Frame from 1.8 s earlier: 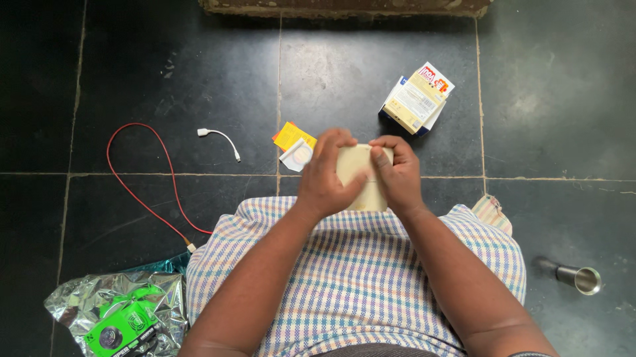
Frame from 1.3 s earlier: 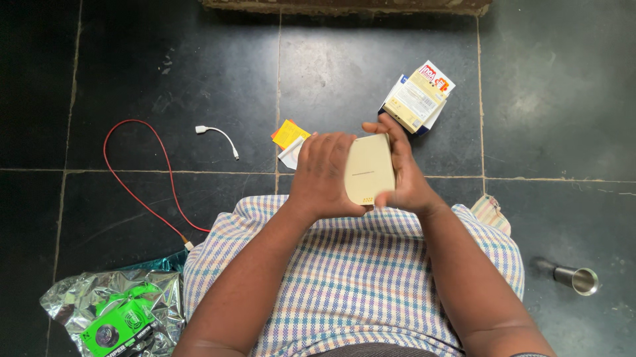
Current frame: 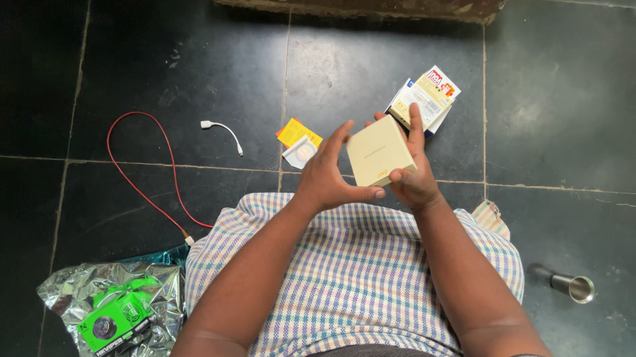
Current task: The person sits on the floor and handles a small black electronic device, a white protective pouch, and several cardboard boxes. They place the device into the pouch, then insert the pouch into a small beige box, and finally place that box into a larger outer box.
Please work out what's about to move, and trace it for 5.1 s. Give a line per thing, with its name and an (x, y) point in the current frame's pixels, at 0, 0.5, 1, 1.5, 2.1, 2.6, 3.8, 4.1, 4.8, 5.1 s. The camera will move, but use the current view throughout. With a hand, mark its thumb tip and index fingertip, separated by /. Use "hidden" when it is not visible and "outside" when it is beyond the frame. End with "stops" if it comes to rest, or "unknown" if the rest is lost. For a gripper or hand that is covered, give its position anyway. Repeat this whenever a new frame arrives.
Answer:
small plain beige box: (379, 152) (368, 156) (481, 116) (527, 118) (531, 119) (471, 122) (433, 110) stops
printed yellow outer box: (420, 103) (420, 103) (420, 103) (421, 101) (356, 116) (332, 119) (352, 144) (344, 147) (357, 126) (362, 130)
white sticker sheet with red print: (440, 84) (440, 84) (440, 84) (440, 84) (392, 112) (350, 136) (347, 132) stops
left hand: (382, 196)/(349, 124) (370, 195)/(348, 125) (311, 146)/(289, 133) (435, 142)/(414, 86) (340, 149)/(354, 93) (327, 111)/(340, 91) (348, 150)/(325, 114) (349, 149)/(316, 117) (335, 144)/(347, 113) (336, 149)/(355, 121)
right hand: (391, 174)/(415, 103) (379, 160)/(368, 147) (474, 136)/(485, 116) (536, 124)/(531, 110) (542, 125)/(534, 110) (480, 126)/(480, 110) (453, 123)/(438, 125) (445, 121)/(444, 112) (375, 147)/(384, 123) (379, 145)/(387, 139)

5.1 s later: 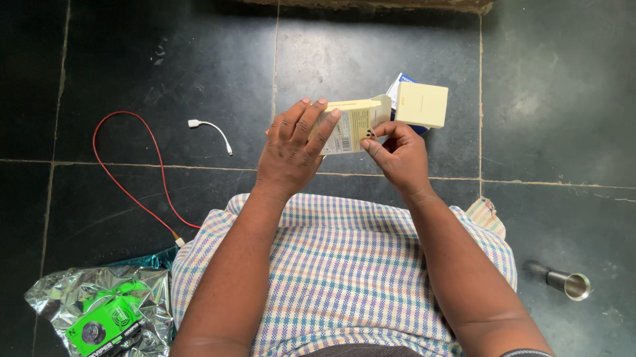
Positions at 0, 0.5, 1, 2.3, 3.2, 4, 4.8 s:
printed yellow outer box: (348, 127) (343, 146) (340, 158) (332, 150) (264, 99) (272, 100) (329, 125)
white sticker sheet with red print: (319, 125) (319, 125) (319, 125) hidden (310, 140) (312, 139) (321, 104)
left hand: (320, 146)/(337, 117) (353, 159)/(328, 120) (319, 131)/(330, 137) (309, 116)/(308, 105) (242, 89)/(229, 70) (254, 95)/(245, 75) (316, 123)/(321, 93)
right hand: (364, 142)/(371, 136) (363, 157)/(360, 149) (355, 153)/(350, 145) (351, 143)/(363, 120) (336, 158)/(353, 131) (338, 158)/(354, 135) (408, 97)/(410, 90)

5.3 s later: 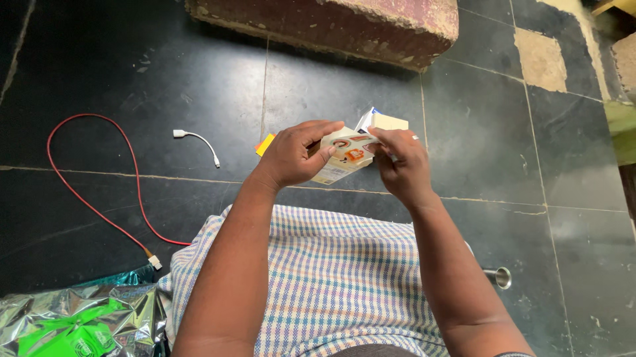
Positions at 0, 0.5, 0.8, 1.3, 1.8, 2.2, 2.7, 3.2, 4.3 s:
small plain beige box: (390, 124) (390, 124) (390, 124) (390, 124) (390, 124) (390, 124) (390, 124) (390, 124) (379, 131)
printed yellow outer box: (338, 162) (303, 127) (264, 102) (278, 115) (268, 108) (273, 117) (280, 119) (320, 150) (337, 161)
white pouch with ring: (280, 169) (280, 169) (280, 169) (273, 177) (271, 173) (268, 176) (282, 170) (388, 138) (310, 127)
left hand: (328, 152)/(340, 124) (288, 106)/(278, 84) (240, 90)/(220, 68) (256, 100)/(243, 78) (241, 99)/(227, 76) (247, 104)/(235, 82) (258, 106)/(249, 83) (306, 141)/(315, 118) (325, 157)/(333, 135)
right hand: (374, 146)/(370, 130) (372, 133)/(386, 116) (299, 171)/(288, 159) (261, 146)/(268, 125) (258, 130)/(263, 120) (249, 141)/(252, 119) (291, 173)/(285, 158) (400, 138)/(406, 135) (385, 135)/(389, 140)

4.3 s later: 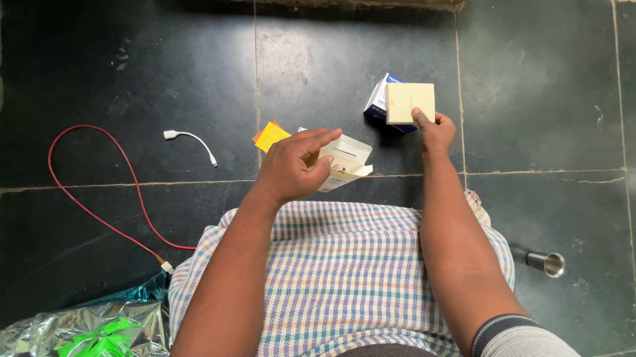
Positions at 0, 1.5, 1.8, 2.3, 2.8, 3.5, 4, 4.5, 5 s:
small plain beige box: (410, 103) (352, 157) (356, 154) (387, 220) (365, 225) (356, 214) (377, 136) (373, 138) (364, 145)
printed yellow outer box: (342, 165) (308, 191) (311, 191) (334, 157) (334, 163) (336, 153) (328, 177) (328, 179) (322, 185)
left hand: (327, 161)/(337, 132) (303, 148)/(319, 135) (304, 152)/(321, 136) (318, 158)/(332, 127) (319, 145)/(322, 117) (335, 154)/(316, 109) (328, 167)/(327, 120) (329, 172)/(327, 124) (326, 173)/(321, 121)
right hand: (417, 108)/(423, 112) (384, 157)/(387, 135) (390, 155)/(392, 132) (385, 172)/(362, 153) (362, 188)/(343, 157) (362, 187)/(348, 162) (406, 138)/(397, 117) (403, 139)/(398, 118) (395, 145)/(392, 123)

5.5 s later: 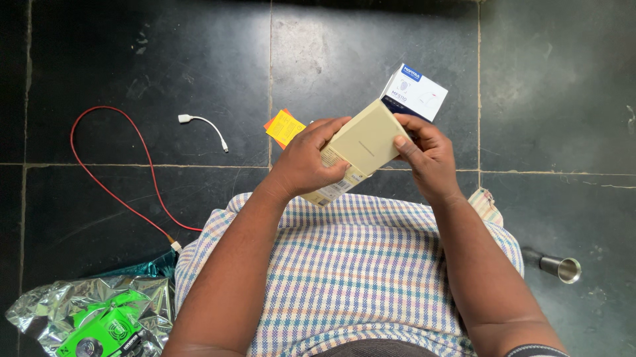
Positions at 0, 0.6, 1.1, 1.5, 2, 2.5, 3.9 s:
small plain beige box: (366, 140) (342, 145) (340, 125) (352, 133) (363, 134) (369, 140) hidden
printed yellow outer box: (330, 178) (334, 167) (335, 153) (350, 156) (364, 163) (366, 163) (357, 166)
white pouch with ring: hidden hidden hidden hidden hidden (329, 155) (326, 183)
left hand: (344, 168)/(349, 119) (341, 160)/(341, 113) (340, 133)/(321, 96) (355, 147)/(343, 107) (361, 156)/(342, 130) (361, 159)/(353, 143) (339, 139)/(346, 148)
right hand: (398, 139)/(395, 121) (353, 165)/(354, 150) (352, 165)/(376, 118) (368, 166)/(376, 135) (388, 164)/(391, 129) (389, 169)/(394, 140) (379, 167)/(388, 138)

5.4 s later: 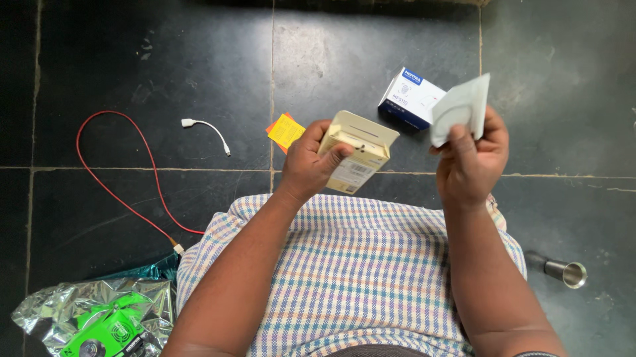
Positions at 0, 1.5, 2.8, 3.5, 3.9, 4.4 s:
printed yellow outer box: (354, 156) (351, 163) (347, 168) (350, 168) stops
white pouch with ring: (460, 112) (372, 162) (375, 160) stops
left hand: (350, 148)/(342, 129) (353, 182)/(339, 147) (349, 176)/(339, 147) (347, 175)/(340, 148) (348, 177)/(342, 148) (351, 179)/(342, 148)
right hand: (458, 131)/(468, 111) (385, 164)/(386, 154) (389, 153)/(390, 150) (389, 148)/(395, 149) (383, 151)/(385, 152) (386, 148)/(390, 151)

